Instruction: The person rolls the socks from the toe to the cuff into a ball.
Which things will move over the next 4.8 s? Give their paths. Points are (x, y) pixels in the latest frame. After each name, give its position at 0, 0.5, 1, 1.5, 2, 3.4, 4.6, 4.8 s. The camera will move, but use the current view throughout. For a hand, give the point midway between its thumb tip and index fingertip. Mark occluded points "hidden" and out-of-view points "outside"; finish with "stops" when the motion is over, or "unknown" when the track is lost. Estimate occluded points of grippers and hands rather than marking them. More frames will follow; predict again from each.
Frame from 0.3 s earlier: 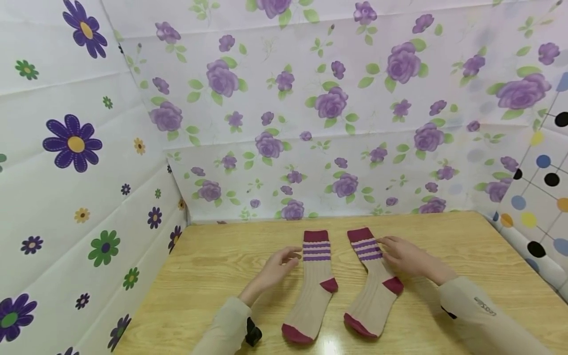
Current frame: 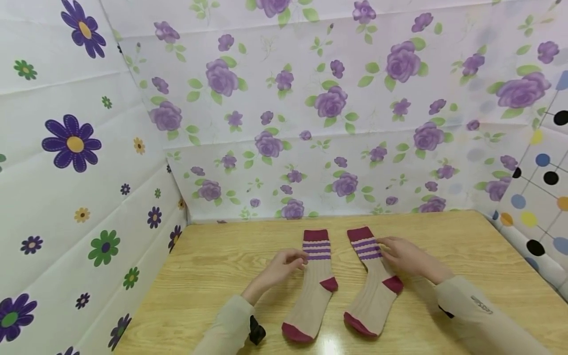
left hand: (302, 255) (310, 256) (316, 257) (324, 259) (330, 264) (342, 266) (355, 271) (357, 273)

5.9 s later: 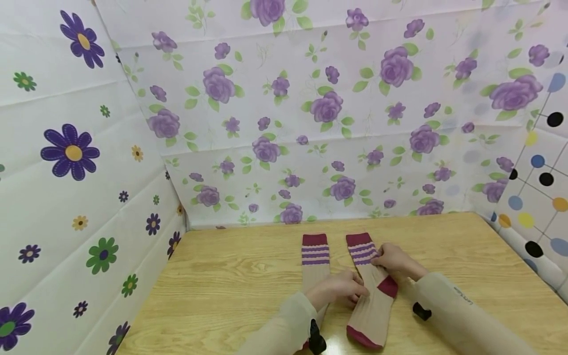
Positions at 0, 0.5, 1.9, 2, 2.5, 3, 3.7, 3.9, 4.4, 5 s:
beige sock with purple stripes and maroon cuff: (375, 288) (373, 289) (363, 288) (362, 288) (358, 286) (353, 285) (348, 285) (347, 285) (342, 284) (339, 284)
left hand: (362, 289) (361, 297) (345, 299) (343, 298) (339, 299) (333, 298) (328, 299) (328, 299) (324, 299) (320, 301)
right hand: (371, 260) (367, 258) (362, 251) (361, 251) (359, 249) (356, 246) (350, 244) (350, 244) (345, 244) (341, 243)

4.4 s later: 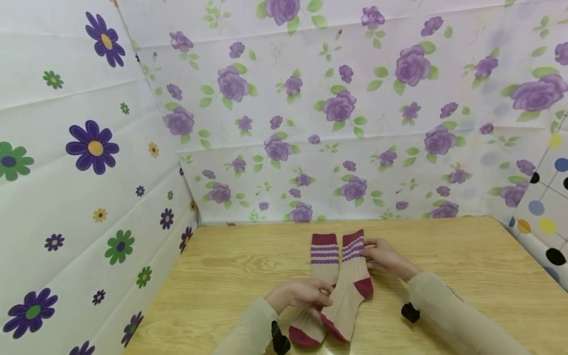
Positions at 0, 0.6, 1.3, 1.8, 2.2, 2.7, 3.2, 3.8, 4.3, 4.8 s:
beige sock with purple stripes and maroon cuff: (351, 285) (348, 284) (341, 283) (336, 282) (333, 282) (330, 283) (327, 281) (325, 282) stops
left hand: (333, 299) (329, 300) (323, 299) (318, 301) (312, 302) (308, 302) (307, 305) (305, 308) (304, 304) (302, 304)
right hand: (355, 244) (351, 244) (344, 240) (338, 241) (334, 241) (331, 241) (328, 241) (322, 241) (326, 248) (329, 252)

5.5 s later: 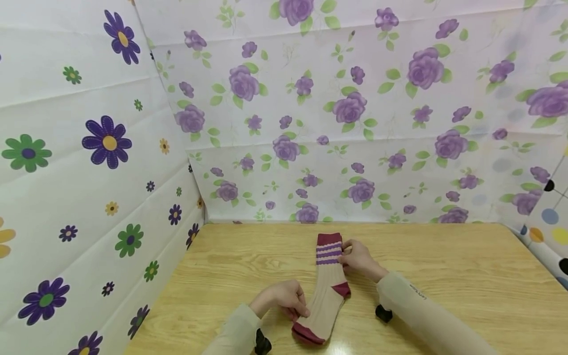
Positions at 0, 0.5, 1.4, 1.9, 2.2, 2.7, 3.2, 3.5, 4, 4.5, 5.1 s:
left hand: (302, 310) (302, 311) (304, 303) (308, 291) (310, 290) (314, 294) (313, 298) (311, 301) (309, 308) (308, 321) (304, 338)
right hand: (335, 253) (335, 253) (330, 260) (328, 261) (327, 264) (324, 268) (320, 275) (319, 283) (316, 292) (312, 310) (313, 334)

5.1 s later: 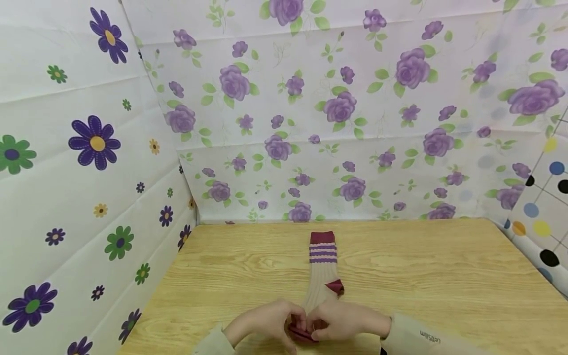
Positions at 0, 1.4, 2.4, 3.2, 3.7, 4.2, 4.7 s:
beige sock with purple stripes and maroon cuff: (300, 337) (306, 338) (307, 326) (311, 327) stops
left hand: (298, 335) (301, 324) (302, 320) (306, 315) (306, 313) (307, 315) (308, 320)
right hand: (307, 331) (309, 327) (306, 326) (313, 319) (308, 321) (317, 323) (319, 319)

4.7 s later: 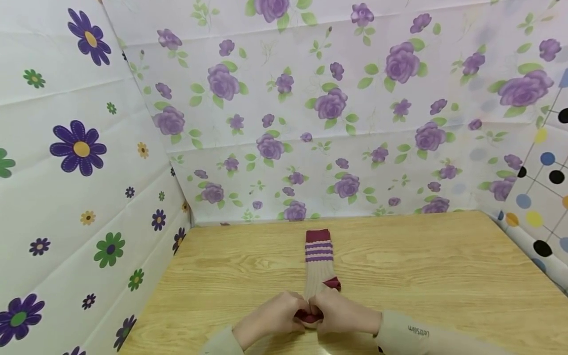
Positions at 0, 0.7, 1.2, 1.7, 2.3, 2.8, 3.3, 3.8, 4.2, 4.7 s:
beige sock with purple stripes and maroon cuff: (310, 323) (309, 319) (309, 317) (309, 314) (308, 315) (311, 315) (314, 310) (317, 311) (316, 308) (315, 303)
left hand: (304, 319) (307, 311) (307, 309) (308, 305) (307, 306) (308, 305) (309, 313) (306, 308) (304, 304) (305, 300)
right hand: (315, 318) (311, 321) (313, 314) (314, 314) (313, 312) (317, 307) stops

